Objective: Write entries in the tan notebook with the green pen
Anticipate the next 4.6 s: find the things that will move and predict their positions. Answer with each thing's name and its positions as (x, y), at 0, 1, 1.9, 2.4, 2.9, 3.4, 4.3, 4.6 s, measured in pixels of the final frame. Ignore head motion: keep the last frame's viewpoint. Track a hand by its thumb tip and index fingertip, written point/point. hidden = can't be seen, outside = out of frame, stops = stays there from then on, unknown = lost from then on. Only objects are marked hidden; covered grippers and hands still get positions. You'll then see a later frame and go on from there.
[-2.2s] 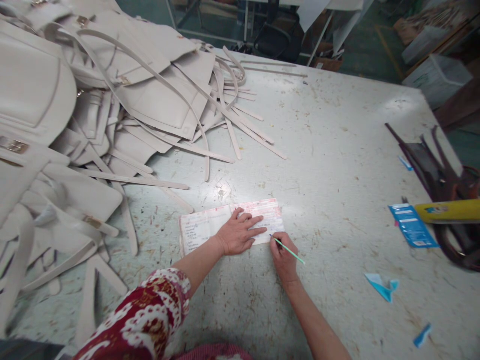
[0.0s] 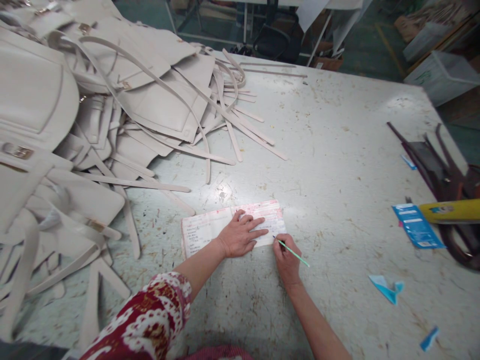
tan notebook: (233, 226) (229, 229) (231, 234) (234, 232) (233, 229) (248, 227) (255, 226) (256, 227)
green pen: (292, 251) (280, 250) (234, 235) (234, 235) (234, 235) hidden hidden hidden
left hand: (256, 244)/(268, 232) (252, 247)/(268, 226) (218, 265)/(215, 265) (216, 257)/(215, 257) (220, 254)/(222, 254) (240, 252)/(239, 244) (248, 252)/(250, 244) (245, 254)/(253, 245)
right hand: (278, 242)/(275, 242) (277, 236)/(272, 222) (272, 226)/(262, 208) (279, 231)/(270, 220) (279, 245)/(269, 228) (277, 246)/(268, 229) (283, 242)/(275, 226) (282, 242)/(275, 226)

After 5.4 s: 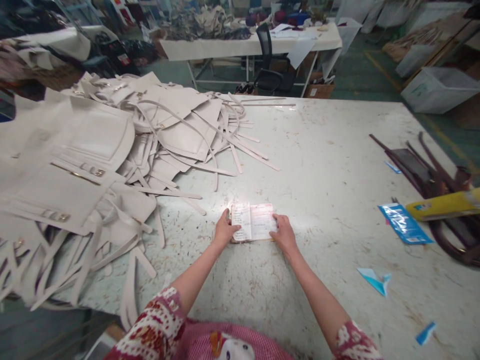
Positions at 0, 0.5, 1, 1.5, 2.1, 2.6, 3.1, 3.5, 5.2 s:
tan notebook: (251, 222) (251, 222) (252, 223) (251, 223) (253, 226) (260, 223) (266, 222) (302, 203) (369, 219)
left hand: (240, 227)/(230, 210) (239, 228)/(237, 218) (240, 229)/(239, 218) (241, 230)/(238, 218) (240, 235)/(240, 219) (249, 230)/(244, 216) (272, 221)/(266, 211) (306, 213)/(303, 212) unknown
right hand: (274, 233)/(271, 215) (274, 232)/(271, 215) (273, 232)/(272, 214) (271, 232)/(272, 215) (271, 238)/(268, 231) (279, 239)/(276, 229) (279, 233)/(279, 224) (314, 220)/(311, 204) (460, 224)/(474, 223)

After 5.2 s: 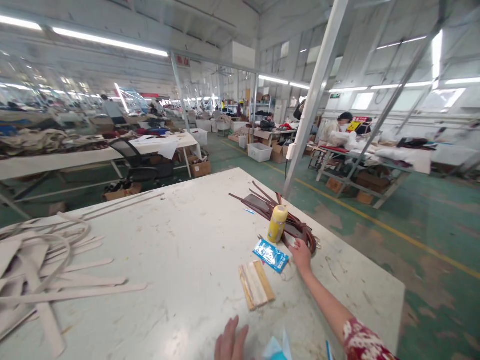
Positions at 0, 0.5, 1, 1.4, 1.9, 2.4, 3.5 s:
tan notebook: (257, 284) (257, 280) (258, 280) (260, 279) (257, 279) (258, 281) (270, 248)
yellow bottle: (277, 224) (277, 223) (277, 224) (277, 224) (277, 224) (276, 222) (244, 224)
right hand: (290, 246)/(296, 238) (279, 236)/(287, 218) (291, 241)/(291, 242) (293, 232)/(292, 231) (292, 232)/(291, 233) (272, 228)/(277, 220) (274, 222)/(275, 220)

